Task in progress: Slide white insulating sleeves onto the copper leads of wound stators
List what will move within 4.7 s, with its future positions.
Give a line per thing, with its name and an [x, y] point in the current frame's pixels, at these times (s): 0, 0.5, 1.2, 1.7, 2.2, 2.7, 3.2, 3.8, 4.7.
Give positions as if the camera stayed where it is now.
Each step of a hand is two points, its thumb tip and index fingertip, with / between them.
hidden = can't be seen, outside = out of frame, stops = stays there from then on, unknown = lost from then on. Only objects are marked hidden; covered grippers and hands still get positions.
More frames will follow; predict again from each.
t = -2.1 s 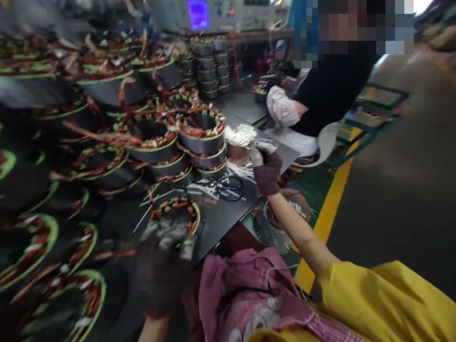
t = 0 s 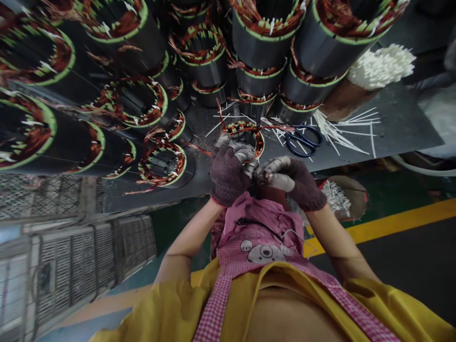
copper-wound stator: [243, 143] [243, 142] [243, 143] [242, 143] [243, 143] [249, 144] [256, 143] stops
thin white sleeve: [256, 169] [259, 164] [259, 160] [266, 153] [259, 156] hidden hidden hidden hidden
left hand: [254, 159]/[252, 157] [252, 158]/[245, 143] [253, 155]/[255, 156] [256, 153]/[253, 154] [253, 157]/[249, 157] [258, 170]/[259, 155] [252, 163]/[261, 163] [253, 135]/[246, 128] unknown
right hand: [265, 180]/[267, 178] [262, 169]/[263, 169] [259, 161]/[260, 165] [273, 155]/[269, 158] [262, 163]/[265, 170] [266, 164]/[252, 153] [270, 157]/[264, 158] [256, 163]/[259, 155] [261, 162]/[258, 159]

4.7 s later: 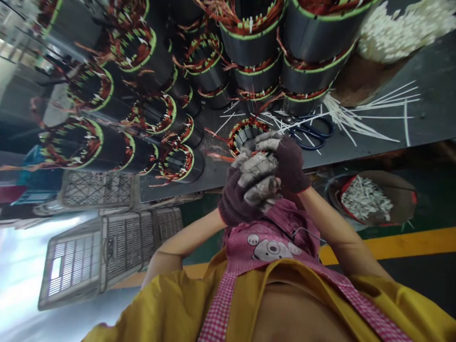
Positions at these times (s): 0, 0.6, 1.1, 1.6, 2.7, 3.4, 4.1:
thin white sleeve: hidden hidden hidden hidden [274, 133] [255, 158] [258, 165]
right hand: [255, 157]/[253, 154] [276, 146]/[279, 145] [270, 131]/[266, 129] [391, 60]/[391, 59] [288, 169]/[277, 164] [274, 185]/[268, 183] [276, 192]/[270, 191]

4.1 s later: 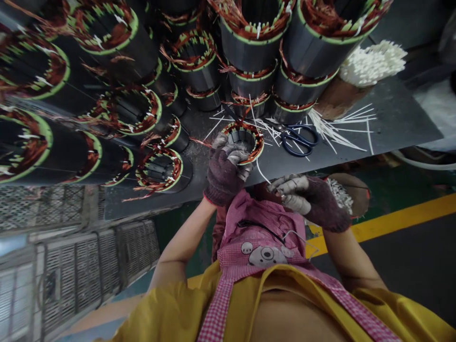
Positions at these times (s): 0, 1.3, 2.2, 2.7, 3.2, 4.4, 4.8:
thin white sleeve: [262, 174] [256, 165] [257, 159] [256, 155] [240, 127] [234, 135] [231, 134]
left hand: [256, 165]/[244, 160] [252, 161]/[251, 148] [252, 158]/[254, 158] [259, 154]/[253, 157] [248, 145]/[240, 133] [254, 161]/[242, 155] [256, 160]/[248, 145]
right hand: [283, 201]/[277, 200] [260, 168]/[259, 171] [255, 161]/[257, 161] [270, 145]/[268, 162] [274, 150]/[271, 154] [294, 163]/[297, 161] [289, 217]/[289, 212]

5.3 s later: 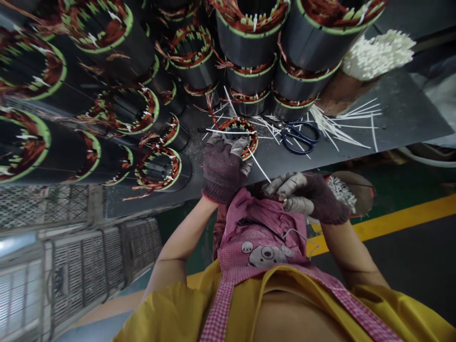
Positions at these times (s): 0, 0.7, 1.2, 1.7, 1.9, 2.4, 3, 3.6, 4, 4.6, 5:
copper-wound stator: [237, 141] [235, 141] [235, 140] [236, 140] [236, 140] [236, 142] [231, 142] [230, 140] [230, 140] [221, 145] [226, 142]
dark blue scissors: [294, 135] [294, 135] [294, 135] [294, 135] [294, 135] [294, 135] [297, 131] [295, 144] [289, 127] [297, 128] [282, 130]
thin white sleeve: [260, 166] [251, 161] [254, 157] [256, 153] [260, 146] [245, 153] [244, 125] [257, 122] hidden hidden hidden
left hand: [252, 158]/[247, 142] [247, 155]/[240, 138] [250, 152]/[250, 152] [250, 153]/[250, 151] [253, 151]/[249, 151] [250, 156]/[248, 146] [246, 150]/[243, 140] [248, 156]/[245, 150] [245, 158]/[247, 148] [228, 161]/[230, 158] [229, 161]/[228, 157]
right hand: [281, 208]/[282, 203] [254, 162]/[256, 162] [256, 163]/[258, 165] [250, 156]/[253, 155] [262, 144]/[261, 148] [245, 164]/[250, 170] [294, 140]/[308, 140] [294, 159]/[305, 144] [292, 137]/[311, 128] [295, 137]/[305, 126] [279, 143]/[291, 132]

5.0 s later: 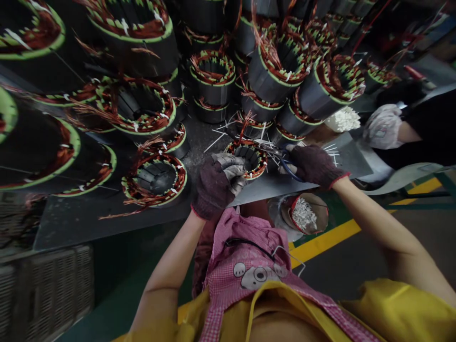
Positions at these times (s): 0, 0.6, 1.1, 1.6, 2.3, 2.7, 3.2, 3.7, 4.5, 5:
copper-wound stator: [246, 161] [245, 162] [240, 162] [227, 180] [135, 174] [128, 169] stops
copper-wound stator: [213, 77] [213, 77] [213, 77] [213, 77] [213, 77] [213, 77] [214, 77] [213, 89] [244, 166] [247, 166]
dark blue scissors: [281, 157] [281, 159] [291, 164] stops
left hand: [242, 179]/[241, 174] [241, 178]/[244, 174] [224, 191]/[205, 178] unknown
right hand: [280, 167]/[286, 160] [287, 166]/[293, 165] [231, 184]/[239, 177] [217, 198]/[229, 196] [132, 209]/[146, 189] [219, 172]/[215, 150] [243, 160]/[239, 154] [245, 152]/[242, 147] [267, 161]/[261, 153] [244, 186]/[242, 172]

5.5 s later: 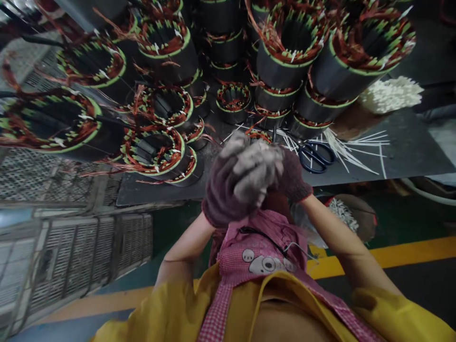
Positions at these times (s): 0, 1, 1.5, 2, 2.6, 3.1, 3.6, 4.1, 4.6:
thin white sleeve: hidden hidden hidden [276, 183] [281, 182] [281, 178] [273, 170] [272, 167] [278, 168]
left hand: [236, 158]/[234, 156] [267, 164]/[268, 153] [270, 167]/[266, 160] [263, 169]/[262, 154] [264, 171]/[261, 156] [269, 174]/[260, 156] [267, 163]/[264, 154] [268, 165]/[269, 163] [270, 160]/[268, 161]
right hand: [252, 166]/[257, 161] [408, 109]/[399, 111] [296, 198]/[295, 195] [287, 214]/[284, 211] [297, 210]/[293, 208] [300, 213]/[297, 210] [279, 171]/[274, 171] [271, 167]/[272, 171] [341, 153]/[325, 148]

